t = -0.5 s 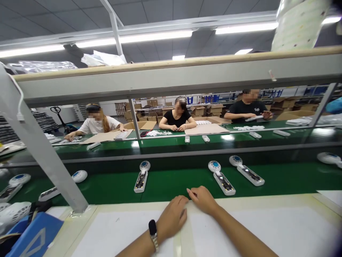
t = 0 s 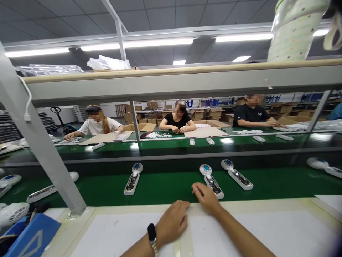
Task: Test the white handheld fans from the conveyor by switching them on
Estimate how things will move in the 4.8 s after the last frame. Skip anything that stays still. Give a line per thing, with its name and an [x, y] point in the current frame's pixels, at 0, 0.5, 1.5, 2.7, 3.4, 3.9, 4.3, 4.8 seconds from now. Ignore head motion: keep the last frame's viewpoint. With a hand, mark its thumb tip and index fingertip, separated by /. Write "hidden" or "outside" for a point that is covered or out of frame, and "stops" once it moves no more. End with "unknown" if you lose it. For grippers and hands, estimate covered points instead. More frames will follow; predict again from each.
white handheld fan: [212, 181] [212, 181] [157, 200] [163, 195] stops
white handheld fan: [237, 175] [226, 173] [194, 184] [199, 197] stops
left hand: [186, 218]/[192, 207] [199, 183]/[197, 188] [166, 196]/[163, 195] [170, 208]/[167, 198] [169, 208]/[167, 197] [170, 208]/[167, 197] [170, 212]/[167, 198] [170, 213]/[167, 198]
right hand: [200, 185]/[199, 188] [225, 181]/[229, 178] [201, 188]/[198, 193] [198, 197]/[195, 194] [199, 197]/[195, 194] [198, 199]/[195, 194] [198, 201]/[195, 194] [199, 202]/[195, 194]

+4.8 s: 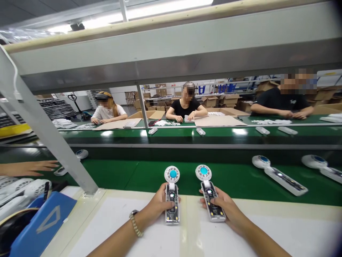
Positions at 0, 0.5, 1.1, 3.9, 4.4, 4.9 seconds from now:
white handheld fan: [172, 195] [172, 195] [172, 195] [110, 215] [62, 222] [62, 222]
white handheld fan: [209, 193] [210, 193] [210, 193] hidden [81, 222] [81, 222]
white handheld fan: [279, 175] [279, 175] [279, 175] [279, 175] [279, 175] [172, 174]
white handheld fan: [324, 168] [324, 168] [324, 168] [324, 168] [324, 168] [224, 174]
left hand: [176, 204]/[174, 188] [176, 204]/[174, 187] [176, 204]/[174, 188] [93, 222]/[96, 210] [118, 229]/[123, 211] [181, 173]/[175, 170]

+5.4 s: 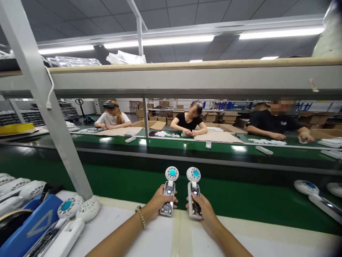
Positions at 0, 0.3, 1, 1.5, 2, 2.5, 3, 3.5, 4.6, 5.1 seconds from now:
white handheld fan: [169, 191] [168, 192] [170, 194] [170, 195] [170, 196] [171, 198] [171, 197] [144, 256] [80, 242] [80, 242]
white handheld fan: [194, 193] [190, 196] [190, 197] [190, 198] [188, 198] [188, 199] [187, 197] [179, 237] [101, 244] [101, 244]
white handheld fan: [319, 199] [319, 199] [319, 199] [319, 199] [319, 199] [319, 199] [319, 199] [319, 199] hidden [210, 190]
white handheld fan: [336, 190] [336, 190] [336, 190] [336, 190] [336, 190] [336, 190] [336, 190] [336, 190] [248, 193] [238, 195]
left hand: [177, 196]/[171, 188] [172, 196]/[170, 188] [174, 199]/[172, 189] [175, 199]/[173, 189] [177, 203]/[173, 189] [176, 204]/[174, 191] [177, 203]/[175, 191] [144, 215]/[153, 242] unknown
right hand: [193, 190]/[191, 193] [190, 194]/[191, 189] [189, 195]/[191, 189] [188, 196]/[191, 190] [187, 200]/[190, 189] [187, 201]/[189, 190] [186, 200]/[189, 188] [177, 215]/[163, 241] [246, 194]/[252, 193] [229, 199]/[226, 195]

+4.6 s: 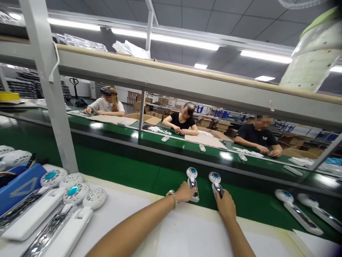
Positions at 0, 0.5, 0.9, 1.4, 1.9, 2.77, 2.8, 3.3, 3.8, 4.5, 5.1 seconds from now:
white handheld fan: hidden [187, 181] [182, 179] [184, 183] [185, 184] [184, 184] [184, 185] [185, 185] [185, 185] [180, 202] [103, 225]
white handheld fan: [217, 187] [206, 184] [196, 185] [195, 186] [196, 188] [198, 189] [198, 189] [197, 190] [198, 190] [198, 209] [120, 234]
right hand: [217, 189]/[222, 190] [201, 190]/[200, 188] [197, 189]/[199, 183] [197, 190]/[198, 183] [197, 191]/[198, 183] [198, 191]/[199, 184] [198, 191]/[199, 184] [197, 193]/[198, 185] [196, 193]/[197, 185] [200, 199]/[193, 202] outside/[130, 217]

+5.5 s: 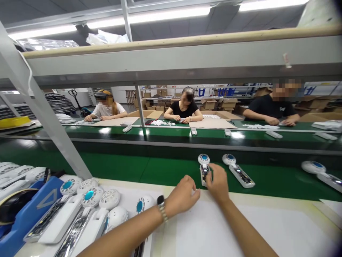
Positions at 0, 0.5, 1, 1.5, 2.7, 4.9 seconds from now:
white handheld fan: [205, 170] [198, 170] [183, 184] [184, 186] [186, 186] [170, 226]
white handheld fan: [238, 171] [219, 172] [200, 184] [191, 183] [195, 185] [170, 225]
left hand: [200, 192]/[197, 192] [204, 175]/[199, 169] [188, 184]/[185, 177] [191, 194]/[187, 180] [191, 192]/[189, 180] [177, 209]/[169, 181]
right hand: [209, 174]/[208, 166] [215, 172]/[218, 171] [198, 187]/[200, 177] [198, 188]/[198, 178] [200, 188]/[199, 178] [205, 198]/[198, 213]

